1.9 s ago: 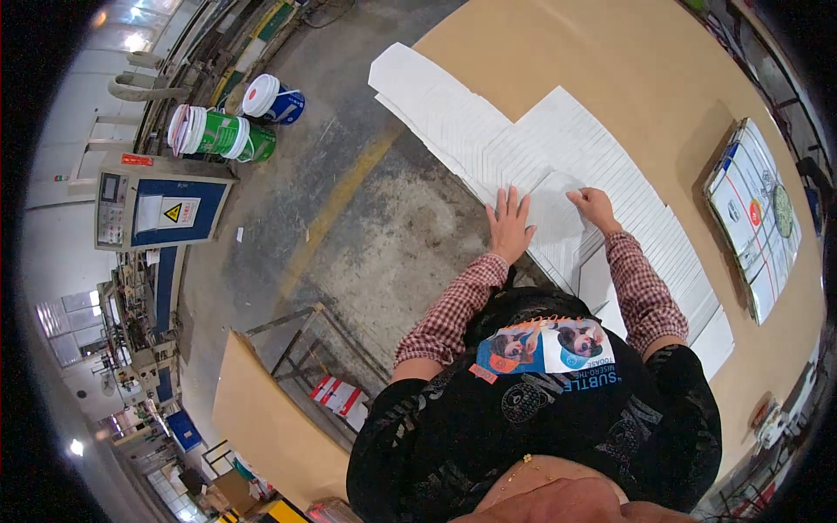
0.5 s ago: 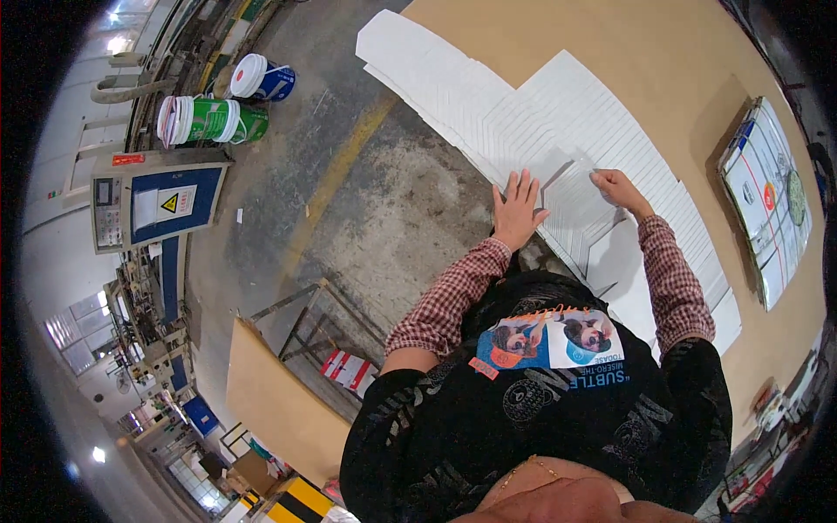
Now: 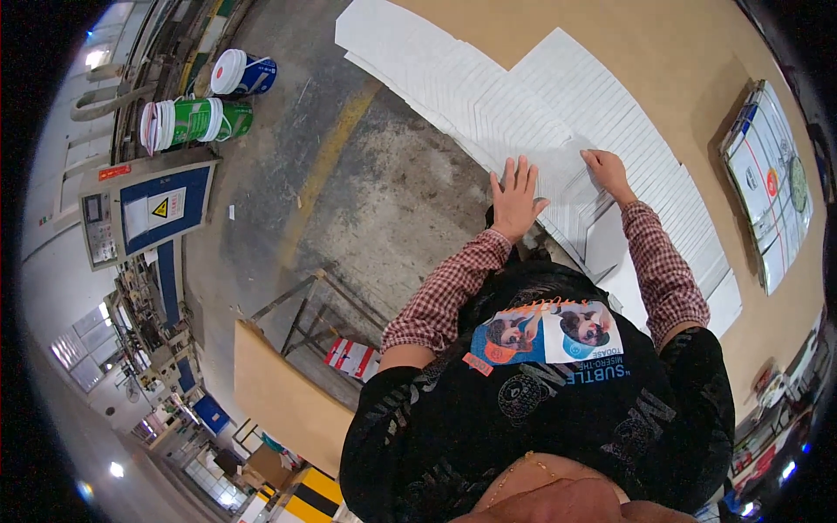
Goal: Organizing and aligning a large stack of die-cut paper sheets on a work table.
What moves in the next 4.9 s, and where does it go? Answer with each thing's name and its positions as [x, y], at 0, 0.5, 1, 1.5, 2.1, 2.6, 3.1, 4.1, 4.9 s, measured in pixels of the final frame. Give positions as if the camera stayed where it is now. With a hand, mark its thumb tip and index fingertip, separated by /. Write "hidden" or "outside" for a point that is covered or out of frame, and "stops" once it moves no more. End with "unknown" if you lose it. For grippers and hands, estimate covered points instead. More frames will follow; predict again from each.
fanned stack of white die-cut paper sheets: [565, 170] [566, 169] [562, 165] [564, 160] [608, 209] [636, 235] [637, 239] [639, 239] [635, 232]
right hand: [583, 151]/[586, 159] [575, 150]/[581, 158] [576, 148]/[580, 159] [594, 149]/[594, 164] [682, 323]/[689, 318] [669, 344]/[681, 337] stops

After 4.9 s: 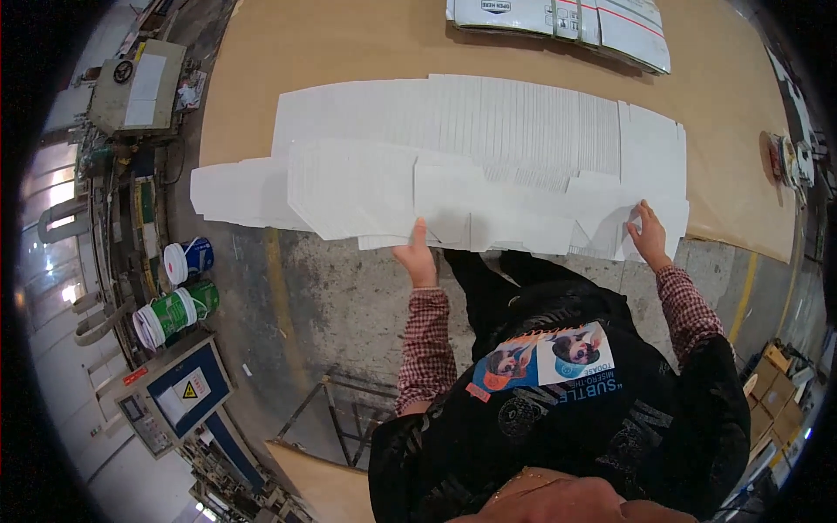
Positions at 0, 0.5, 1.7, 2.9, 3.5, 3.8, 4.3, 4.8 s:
left hand: [423, 222]/[402, 213] [409, 224]/[398, 215] [406, 219]/[394, 214] [400, 217]/[398, 215] [385, 218]/[392, 215] [399, 218]/[400, 217] [388, 217]/[388, 220] [384, 223]/[389, 221]

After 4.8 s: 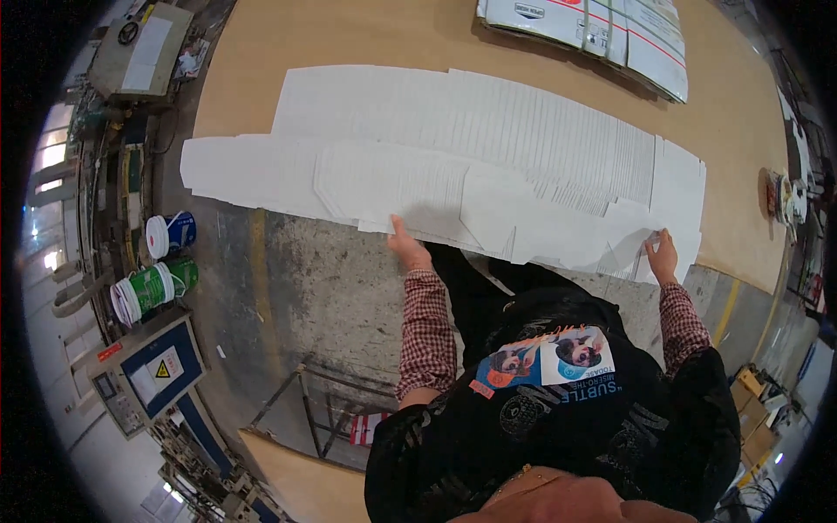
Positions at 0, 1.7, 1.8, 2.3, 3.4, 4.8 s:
fanned stack of white die-cut paper sheets: [471, 163] [397, 150] [393, 155] [402, 151] [351, 150] [381, 159]
left hand: [395, 214]/[399, 212] [411, 226]/[415, 222] [394, 209]/[370, 193] unknown
right hand: [648, 242]/[661, 230] [370, 131]/[377, 125] [378, 134]/[397, 133] [374, 136]/[393, 135] [328, 121]/[326, 113] [521, 255]/[518, 269]

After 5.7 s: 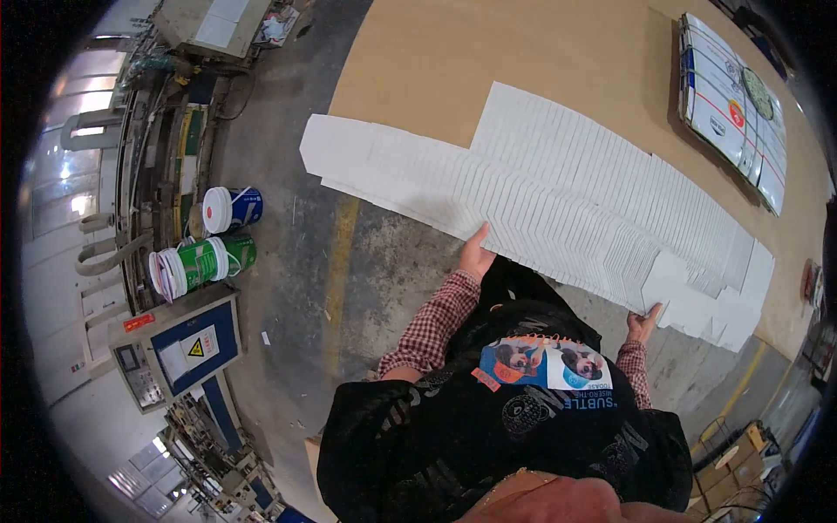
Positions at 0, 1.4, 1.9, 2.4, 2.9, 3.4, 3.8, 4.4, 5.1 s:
fanned stack of white die-cut paper sheets: [569, 209] [519, 177] [516, 172] [507, 167] [501, 149] [489, 152] [480, 152] [487, 150] [519, 179]
left hand: [485, 223]/[490, 218] [386, 183]/[395, 181] [369, 178]/[377, 178] [362, 179]/[379, 177] [365, 180]/[385, 180] [372, 183]/[388, 187] [373, 186]/[393, 184] [370, 184]/[392, 176] [321, 190]/[328, 189]
right hand: [661, 304]/[652, 298] [610, 262]/[603, 264] [596, 254]/[588, 259] [589, 285]/[577, 286] [419, 102]/[438, 103] [423, 97]/[442, 107] [404, 130]/[426, 132] [409, 137]/[430, 136] [589, 308]/[585, 301]

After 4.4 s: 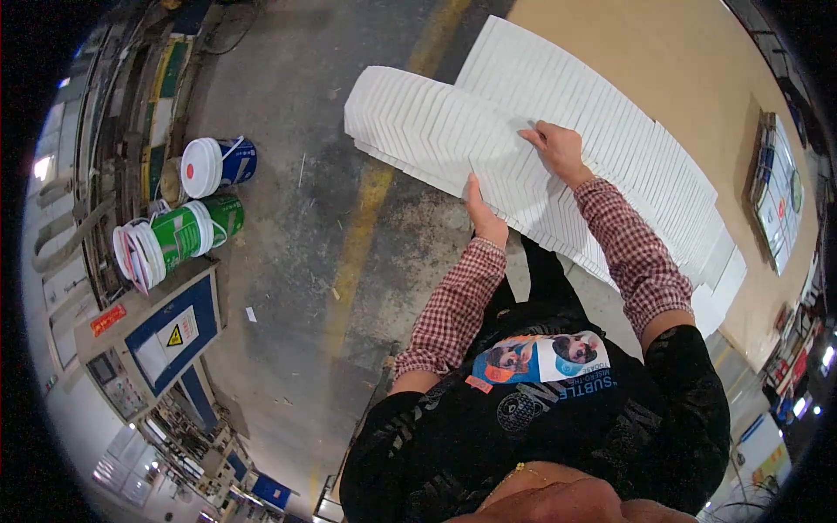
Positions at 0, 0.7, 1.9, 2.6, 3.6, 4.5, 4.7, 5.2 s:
fanned stack of white die-cut paper sheets: [569, 157] [596, 194] [623, 212] [622, 207] [606, 193] [575, 183] [566, 172] [558, 178]
left hand: [471, 177]/[485, 167] [415, 177]/[412, 173] [656, 153]/[665, 144] [655, 156]/[663, 146] [648, 147]/[653, 137] [523, 133]/[522, 129] [507, 111]/[507, 111] [465, 101]/[465, 102]
right hand: [522, 135]/[541, 139] [635, 313]/[629, 306] [644, 313]/[641, 288] [662, 333]/[660, 304] [635, 313]/[626, 284] [603, 289]/[595, 252] [567, 294]/[551, 265] [539, 279]/[524, 248]

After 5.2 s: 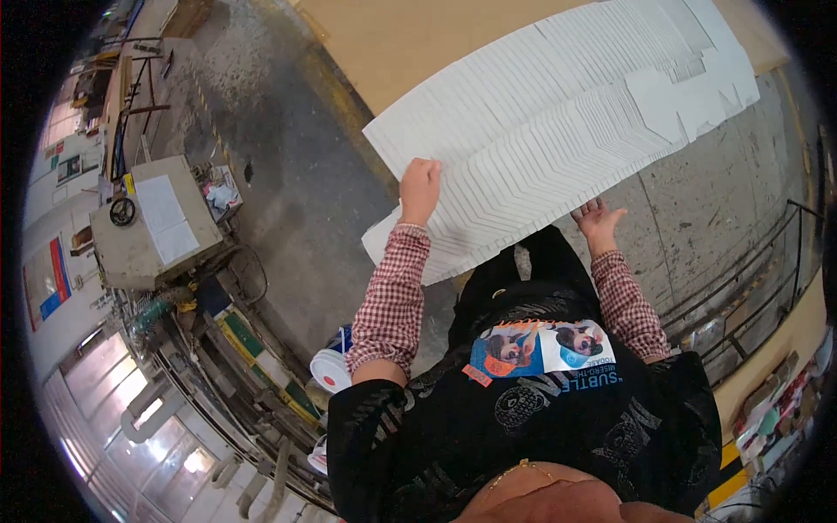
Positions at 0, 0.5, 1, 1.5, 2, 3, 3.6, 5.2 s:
fanned stack of white die-cut paper sheets: [556, 124] [557, 118] [546, 119] [522, 150] [475, 188] [469, 187] [475, 186] [501, 160]
left hand: [437, 167]/[438, 165] [450, 180]/[449, 170] [431, 189]/[428, 172] [394, 201]/[403, 199] [381, 210]/[405, 225] [376, 255]/[387, 245] [377, 251]/[386, 240] [417, 201]/[429, 208]
right hand: [629, 210]/[596, 197] [600, 193]/[565, 174] [579, 214]/[546, 197] [472, 269]/[447, 258] [511, 283]/[501, 254] [434, 291]/[429, 283] [431, 276]/[427, 283] [495, 258]/[495, 248]

